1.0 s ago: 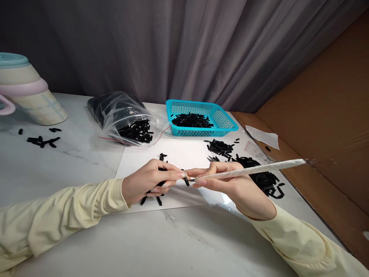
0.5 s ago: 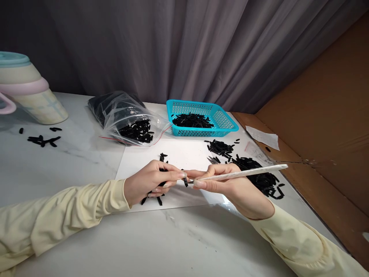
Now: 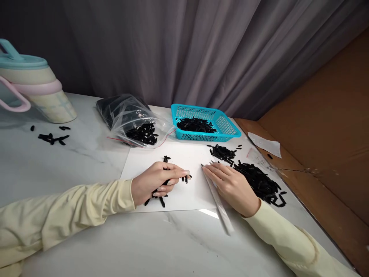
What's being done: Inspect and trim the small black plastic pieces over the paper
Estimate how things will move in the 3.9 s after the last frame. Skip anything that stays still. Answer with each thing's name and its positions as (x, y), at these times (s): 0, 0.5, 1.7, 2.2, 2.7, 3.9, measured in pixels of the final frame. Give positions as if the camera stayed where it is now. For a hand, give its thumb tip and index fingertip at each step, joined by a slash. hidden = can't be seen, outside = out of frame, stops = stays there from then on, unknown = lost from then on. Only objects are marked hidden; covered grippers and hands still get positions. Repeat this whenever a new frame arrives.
white craft knife: (217, 199) (201, 171) stops
handful of black plastic pieces: (164, 182) (171, 175) (166, 189) (167, 178) (168, 179) (170, 176)
left hand: (189, 172)/(186, 180) (194, 175)/(191, 182) (189, 176)/(182, 187) (188, 178)/(181, 190) (189, 177)/(186, 188) (184, 162)/(185, 167)
right hand: (212, 176)/(203, 172) (195, 184)/(195, 178) (199, 182)/(197, 181) (197, 183)/(197, 181) (199, 186)/(200, 183) (185, 175)/(185, 179)

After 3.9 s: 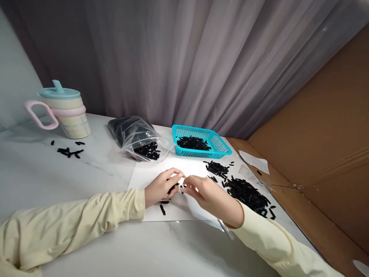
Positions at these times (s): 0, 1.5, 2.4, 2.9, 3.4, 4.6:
small black plastic piece: (183, 186) hidden (192, 198) (191, 194) (191, 195) hidden
left hand: (184, 174)/(185, 179) (192, 201)/(190, 203) (190, 194)/(187, 202) (190, 189)/(183, 204) (188, 191)/(188, 201) (180, 168)/(189, 181)
right hand: (185, 186)/(185, 190) (191, 203)/(189, 205) (193, 201)/(191, 201) (195, 199)/(190, 197) (195, 199)/(190, 196) (198, 149)/(194, 147)

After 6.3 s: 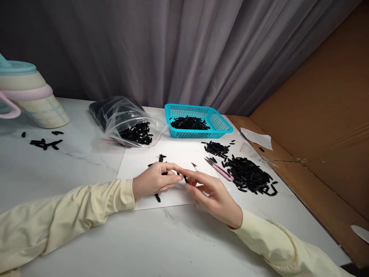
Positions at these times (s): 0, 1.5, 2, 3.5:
right hand: (189, 186)/(179, 174) (193, 173)/(190, 180) (191, 173)/(189, 179) (190, 183)/(187, 175)

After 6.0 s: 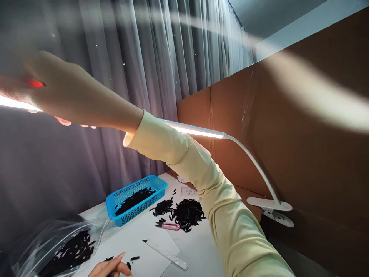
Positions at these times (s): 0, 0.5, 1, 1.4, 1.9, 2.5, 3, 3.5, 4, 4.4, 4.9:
small black plastic piece: hidden hidden hidden hidden hidden (115, 254) (114, 261) stops
white LED bar desk lamp: hidden (91, 112) (135, 106) (135, 106) hidden hidden hidden hidden hidden hidden hidden

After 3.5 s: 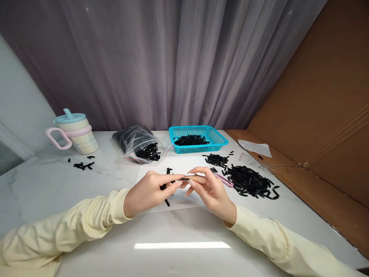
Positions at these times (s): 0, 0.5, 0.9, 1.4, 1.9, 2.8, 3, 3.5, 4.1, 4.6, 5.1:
handful of black plastic pieces: (164, 186) (162, 183) (161, 183) (161, 184) (161, 184) (161, 185) (160, 181) (160, 184) (161, 183) (160, 180) (159, 179)
left hand: (177, 183)/(188, 178) (180, 181)/(188, 178) (180, 182)/(187, 178) (179, 181)/(186, 177) (178, 180)/(186, 177) (178, 182)/(183, 176) (177, 177)/(183, 173) (170, 162)/(184, 178) (168, 158)/(178, 176) (174, 163)/(181, 173) (173, 162)/(174, 176)
right hand: (192, 182)/(190, 176) (192, 184)/(190, 178) (190, 182)/(191, 176) (189, 184)/(189, 179) (192, 181)/(190, 177) (186, 179)/(184, 180) (187, 176)/(185, 177) (182, 142)/(180, 142) (174, 173)/(172, 178) (180, 162)/(181, 167) (180, 163)/(180, 174)

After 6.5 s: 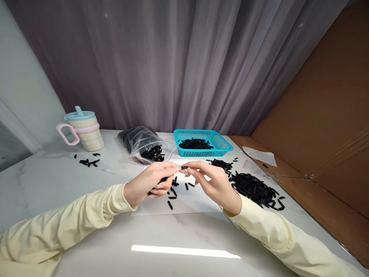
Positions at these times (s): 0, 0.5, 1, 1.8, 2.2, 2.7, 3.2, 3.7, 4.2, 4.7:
white craft knife: hidden hidden hidden hidden (252, 174) (226, 171) (249, 186) (242, 192) (238, 193) (207, 220)
small black plastic piece: (184, 167) (184, 168) (184, 171) (185, 182) (186, 181) (185, 181) (182, 177) (181, 176) (180, 175) (176, 174)
left hand: (179, 167)/(178, 177) (181, 168)/(183, 177) (182, 169)/(186, 181) (185, 185)/(190, 189) (186, 186)/(193, 190) (186, 186)/(192, 187) (185, 182)/(184, 192) (185, 181)/(180, 194) (183, 180)/(181, 191) (180, 177)/(178, 189)

